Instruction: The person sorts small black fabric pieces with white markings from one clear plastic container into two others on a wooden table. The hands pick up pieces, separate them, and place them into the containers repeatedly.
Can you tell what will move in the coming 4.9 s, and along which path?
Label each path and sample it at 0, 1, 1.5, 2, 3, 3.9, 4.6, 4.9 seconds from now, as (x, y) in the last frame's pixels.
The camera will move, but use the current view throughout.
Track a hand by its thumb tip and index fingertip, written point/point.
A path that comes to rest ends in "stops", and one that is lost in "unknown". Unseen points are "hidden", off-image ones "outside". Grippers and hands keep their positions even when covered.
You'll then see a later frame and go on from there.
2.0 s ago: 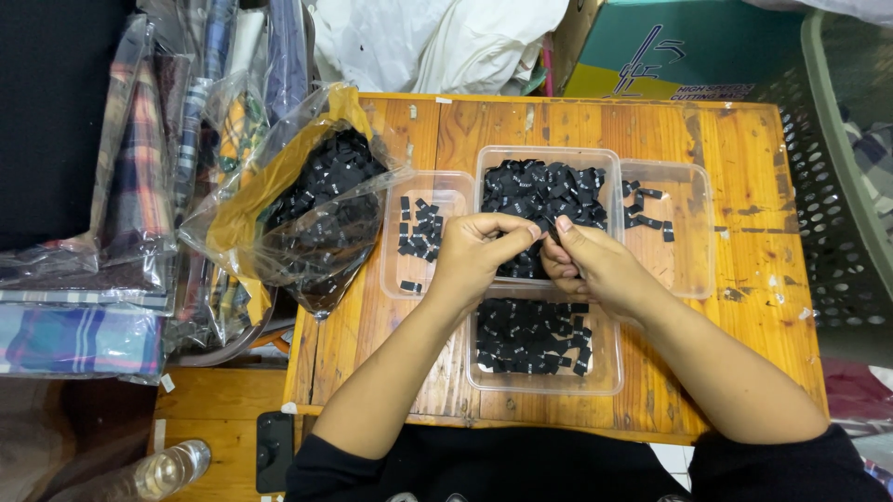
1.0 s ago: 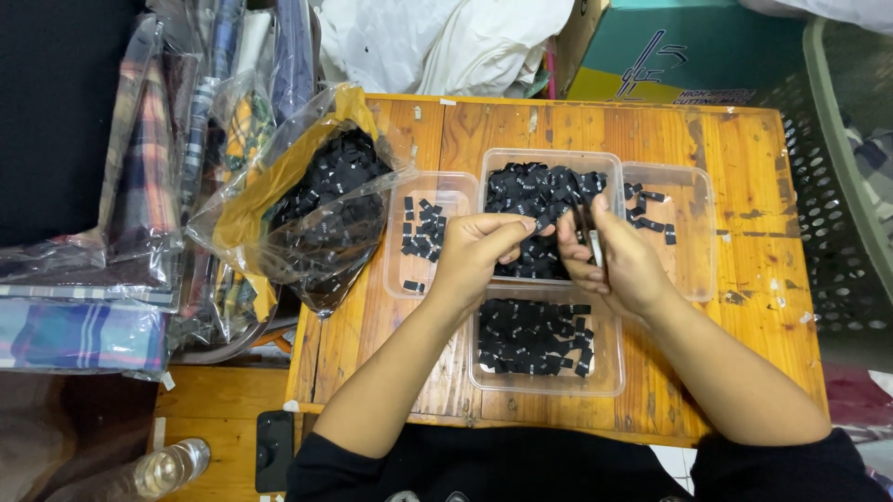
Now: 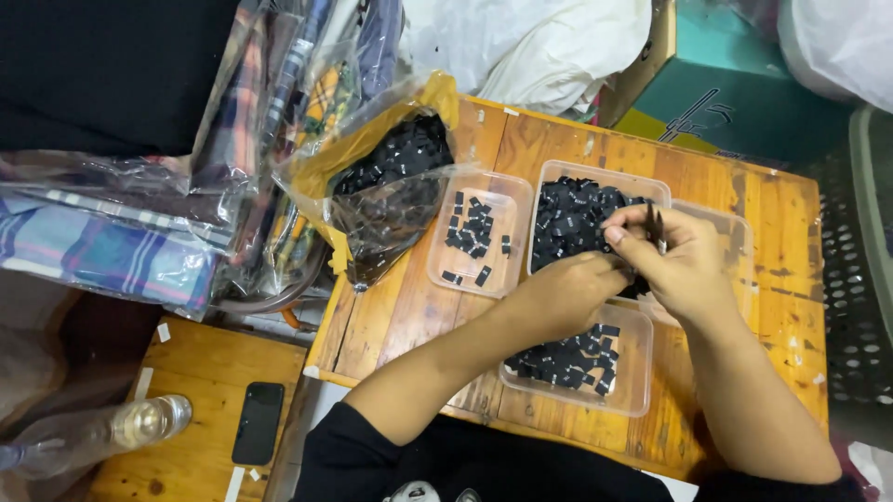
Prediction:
black thread snips: (654, 230) (644, 222) (603, 232) (609, 224) (614, 244) (604, 223) (583, 245) (570, 247)
small black fabric label: hidden hidden (552, 254) (555, 238) (571, 250) (552, 242) (541, 239) (545, 237)
left hand: (596, 292)/(634, 281) (551, 247)/(549, 220) (547, 254)/(556, 224) (555, 254)/(557, 226) (569, 267)/(568, 238) (513, 221)/(554, 236) (533, 234)/(537, 228) (540, 236)/(542, 229)
right hand: (612, 232)/(609, 228) (595, 235)/(588, 220) (560, 250)/(556, 240) (563, 233)/(558, 226) (582, 251)/(577, 255) (566, 239)/(564, 236) (586, 208)/(556, 260) (568, 219)/(561, 271)

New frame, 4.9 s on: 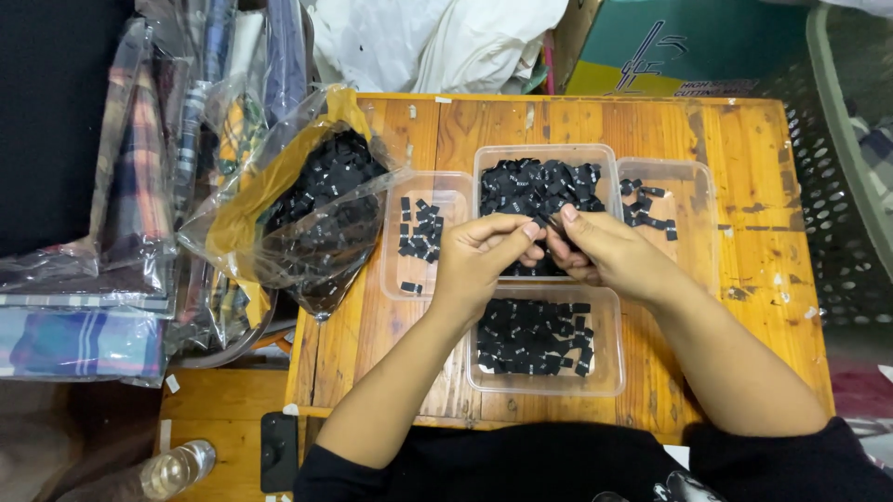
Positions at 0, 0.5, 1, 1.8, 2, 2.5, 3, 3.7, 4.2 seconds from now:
left hand: (535, 225)/(536, 217) (535, 231)/(535, 222) (536, 232)/(538, 223) (534, 237)/(536, 230) (535, 238)/(537, 232) (535, 239)/(537, 234) (532, 241)/(537, 236) stops
right hand: (564, 206)/(558, 260) (555, 205)/(566, 263) (553, 209)/(566, 262) (549, 209)/(570, 266) stops

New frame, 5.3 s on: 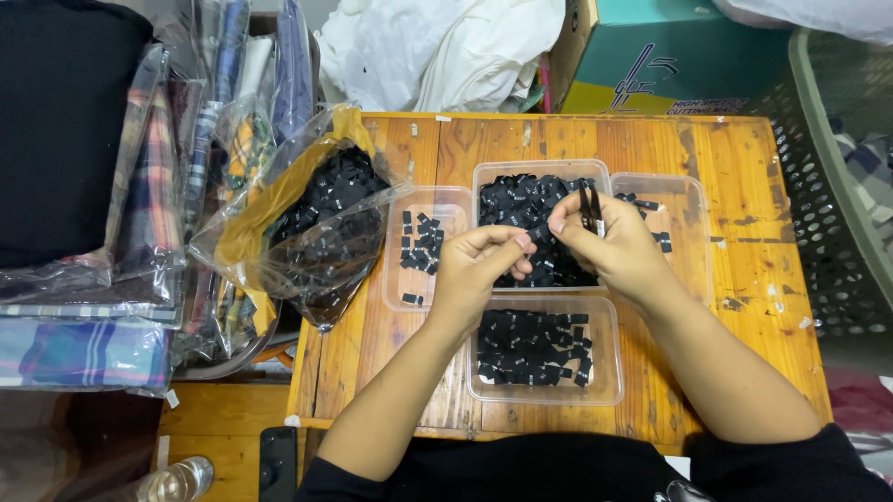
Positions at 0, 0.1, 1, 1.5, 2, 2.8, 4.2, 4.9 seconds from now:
black thread snips: (590, 211) (587, 210) (581, 217) (576, 219) (581, 228) (602, 206) (552, 247) (549, 248)
left hand: (527, 237)/(530, 230) (524, 236)/(527, 229) (525, 236)/(529, 227) (530, 242)/(531, 244) (537, 254)/(537, 258) (528, 240)/(531, 230) stops
right hand: (551, 226)/(549, 219) (551, 227)/(550, 221) (551, 229)/(547, 227) (545, 234)/(541, 221) (547, 241)/(544, 242) (576, 208)/(567, 224) (547, 219)/(542, 272) (541, 218)/(550, 270)

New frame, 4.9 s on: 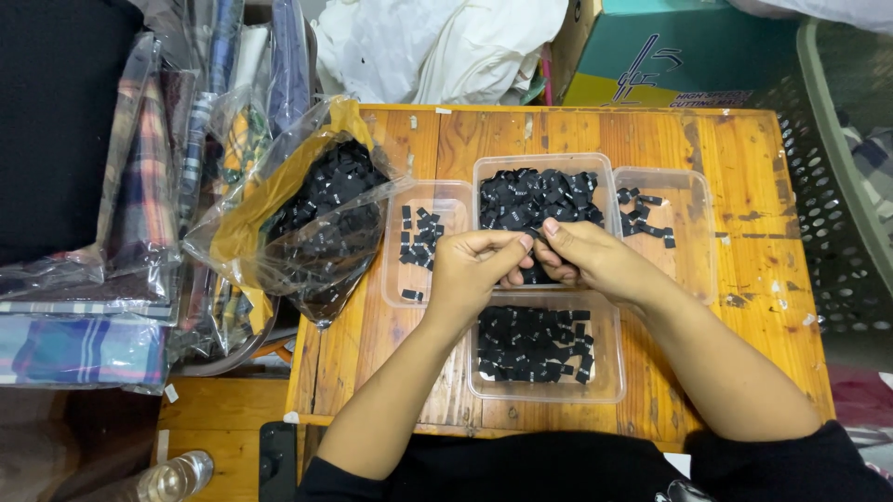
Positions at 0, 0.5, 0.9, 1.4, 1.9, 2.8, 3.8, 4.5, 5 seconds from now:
black thread snips: (551, 244) (550, 244) (549, 244) (549, 244) (549, 244) (549, 244) (549, 244) (549, 243) (576, 226)
right hand: (544, 214)/(552, 266) (541, 214)/(550, 267) (542, 215)/(551, 265) (543, 217)/(557, 264) (541, 216)/(558, 263) (541, 215)/(557, 265) (540, 214)/(559, 267) (543, 216)/(558, 265) (532, 241)/(535, 234)

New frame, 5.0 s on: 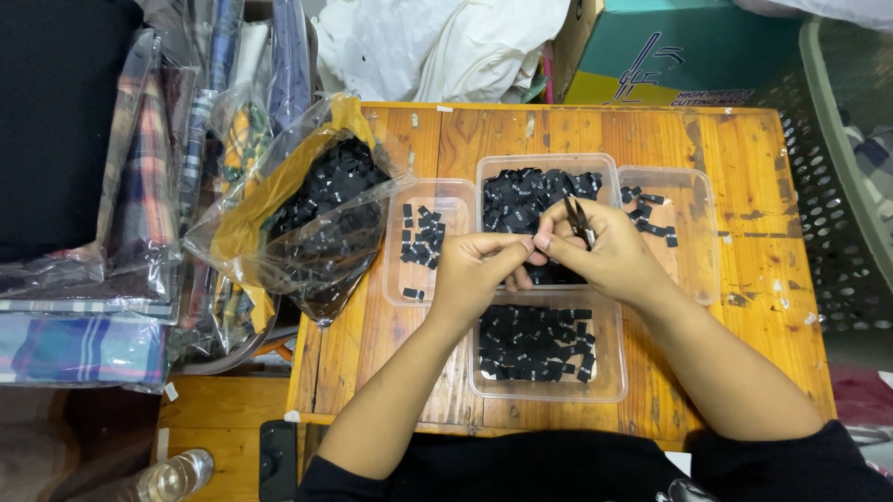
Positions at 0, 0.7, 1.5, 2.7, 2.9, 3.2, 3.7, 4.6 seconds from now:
black thread snips: (579, 224) (669, 199) (753, 218) (585, 221) (583, 228) (583, 228) (578, 210) (574, 230)
left hand: (530, 244)/(539, 234) (447, 209)/(453, 201) (446, 216)/(445, 218) (520, 277)/(495, 284) (525, 274)/(504, 263) (535, 270)/(526, 241) (521, 261)/(519, 256) (520, 249)/(519, 252)
right hand: (534, 240)/(537, 232) (656, 201)/(669, 220) (703, 225)/(698, 214) (555, 248)/(552, 243) (549, 262)/(544, 246) (546, 251)/(539, 246) (553, 213)/(534, 226) (545, 246)/(540, 235)

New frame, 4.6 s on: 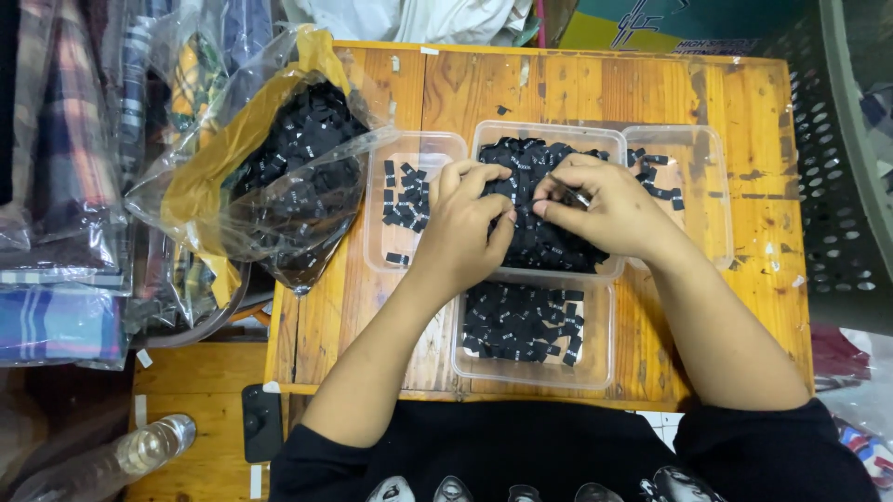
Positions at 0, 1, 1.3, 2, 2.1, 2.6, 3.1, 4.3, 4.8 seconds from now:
small black fabric label: hidden (538, 213) (537, 210) (531, 199) (531, 204) (514, 197) (512, 189) (531, 200) (532, 198)
left hand: (511, 214)/(510, 216) (507, 202)/(513, 192) (531, 217)/(527, 212) (519, 208)/(517, 209) (523, 213)/(520, 215) (504, 190)/(501, 194) (500, 199)/(492, 204) (527, 210)/(530, 203) (530, 210)/(530, 205)
right hand: (538, 210)/(533, 198) (544, 211)/(540, 207) (544, 207)/(538, 206) (545, 198)/(536, 185) (538, 215)/(529, 200) (533, 211)/(527, 197) (542, 192)/(538, 187) stops

